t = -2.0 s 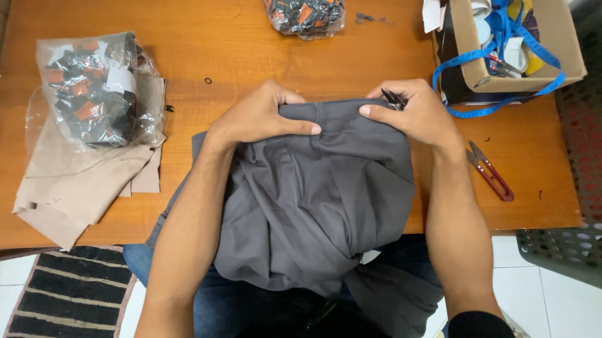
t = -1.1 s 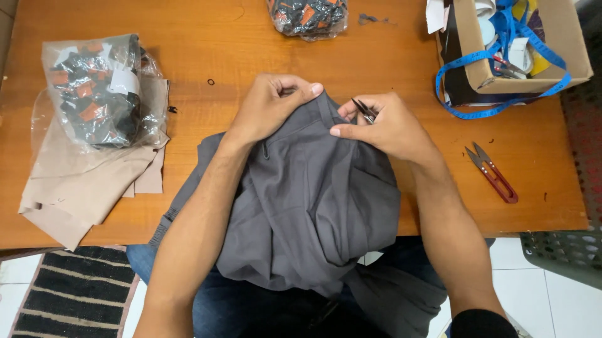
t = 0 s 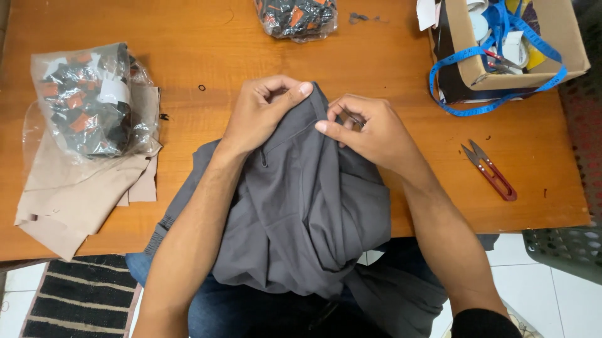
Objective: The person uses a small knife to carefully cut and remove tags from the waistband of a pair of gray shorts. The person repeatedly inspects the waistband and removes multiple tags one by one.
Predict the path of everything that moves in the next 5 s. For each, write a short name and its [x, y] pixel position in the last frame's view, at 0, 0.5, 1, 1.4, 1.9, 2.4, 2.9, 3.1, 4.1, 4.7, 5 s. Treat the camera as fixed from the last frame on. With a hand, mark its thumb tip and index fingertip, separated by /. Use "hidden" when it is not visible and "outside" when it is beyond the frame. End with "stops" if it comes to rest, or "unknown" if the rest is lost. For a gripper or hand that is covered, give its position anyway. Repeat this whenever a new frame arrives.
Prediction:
black and white thread snips: [352, 118] [405, 99] [398, 97] [398, 102] [388, 107] [371, 108] [373, 91] [372, 96] [366, 122] [369, 118] [366, 123]
left hand: [310, 88]/[311, 93] [322, 109]/[324, 105] [317, 132]/[312, 123] [313, 127]/[315, 93] [319, 128]/[322, 109] [317, 128]/[318, 122] [324, 122]/[321, 120] [324, 124]/[324, 121] [327, 129]/[328, 115] stops
right hand: [326, 127]/[331, 125] [366, 112]/[365, 103] [360, 114]/[358, 109] [358, 113]/[354, 113] [348, 142]/[349, 112] [344, 120]/[341, 124] [375, 99]/[351, 98] [362, 108]/[345, 84] [334, 131]/[336, 114] [346, 130]/[349, 107] [334, 131]/[337, 114]

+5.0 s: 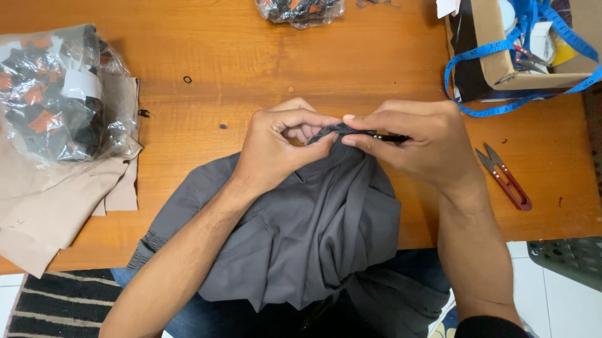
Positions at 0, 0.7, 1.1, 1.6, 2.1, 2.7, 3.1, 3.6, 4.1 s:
black and white thread snips: [384, 136] [380, 135] [384, 132] [383, 137] [379, 132] [383, 114] [391, 130] stops
left hand: [337, 138]/[340, 123] [336, 138]/[338, 123] [337, 139]/[339, 124] [338, 140]/[338, 125] [329, 128]/[335, 107] [332, 133]/[333, 117] [337, 139]/[342, 125] [340, 143]/[330, 96] [340, 144]/[330, 100]
right hand: [346, 143]/[349, 124] [342, 140]/[347, 126] [350, 140]/[353, 116] [343, 143]/[349, 130] [349, 139]/[352, 120] [378, 117]/[366, 105] [361, 139]/[359, 127] [356, 146]/[355, 128] [355, 144]/[353, 131]

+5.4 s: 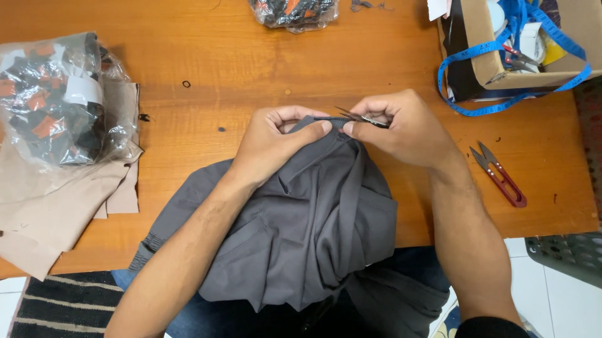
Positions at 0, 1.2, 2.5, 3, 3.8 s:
black and white thread snips: [369, 118] [378, 109] [377, 131] [366, 145] [374, 142]
left hand: [328, 125]/[329, 115] [325, 149]/[311, 78] [328, 134]/[329, 111] [329, 137]/[336, 123] [332, 145]/[344, 135]
right hand: [351, 127]/[345, 129] [339, 117]/[344, 107] [335, 131]/[340, 123] [345, 137]/[349, 126] [349, 134]/[350, 140]

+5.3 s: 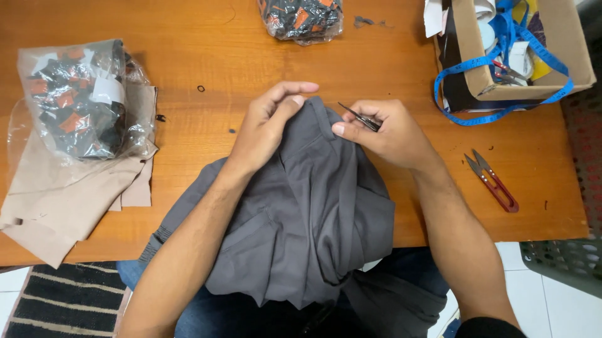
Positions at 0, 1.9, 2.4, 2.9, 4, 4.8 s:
gray shorts: [299, 207] outside [300, 290] [303, 254] [306, 224] [304, 218]
black and white thread snips: [365, 120] [386, 99] stops
left hand: [300, 99]/[313, 85] outside [171, 213]/[181, 176] [202, 184]/[206, 177] [302, 212]/[306, 158] [311, 168]/[303, 174]
right hand: [341, 127]/[343, 126] outside [465, 220]/[456, 217] [438, 201]/[441, 169] [351, 206]/[346, 183] [354, 183]/[348, 177]

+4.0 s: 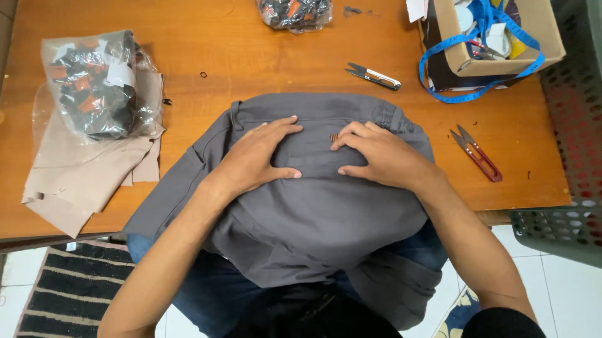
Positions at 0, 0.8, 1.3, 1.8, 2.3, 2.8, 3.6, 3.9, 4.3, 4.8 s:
left hand: [298, 178]/[300, 129] [305, 138]/[298, 145] [344, 171]/[347, 160] [313, 132]/[317, 99] [247, 139]/[238, 126] [274, 147]/[264, 122] [249, 105]/[251, 102] [258, 119]/[258, 117] [251, 113]/[255, 117] [253, 115]/[260, 121]
right hand: [342, 172]/[338, 152] [345, 152]/[339, 147] [372, 131]/[367, 124] [407, 115]/[408, 93] [384, 132]/[383, 111] [270, 125]/[271, 115] [273, 153]/[270, 150] [273, 150]/[271, 147] [279, 147]/[274, 144] [279, 148]/[275, 144]

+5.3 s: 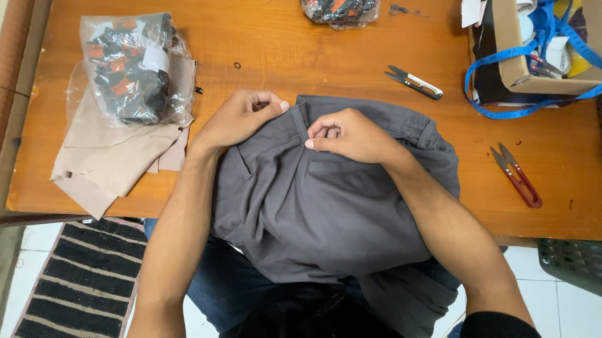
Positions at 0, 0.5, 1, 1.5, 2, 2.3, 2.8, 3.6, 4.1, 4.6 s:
black and white thread snips: [416, 83] [416, 83] [416, 83] [416, 83] [417, 74] [408, 58] [324, 122] [324, 124] [325, 123] [329, 124]
left hand: [287, 107]/[292, 117] [292, 112]/[294, 119] [292, 131]/[294, 126] [299, 132]/[302, 121] [295, 123]/[292, 120] [296, 115]/[292, 118] [293, 121]/[293, 113] [296, 125]/[294, 114] stops
right hand: [315, 145]/[310, 143] [321, 136]/[316, 141] [309, 125]/[307, 119] [313, 125]/[311, 126] [411, 81]/[421, 71] [410, 71]/[414, 59] [315, 117]/[311, 103] [312, 121]/[309, 110] [310, 118]/[308, 110] [315, 117]/[312, 110]

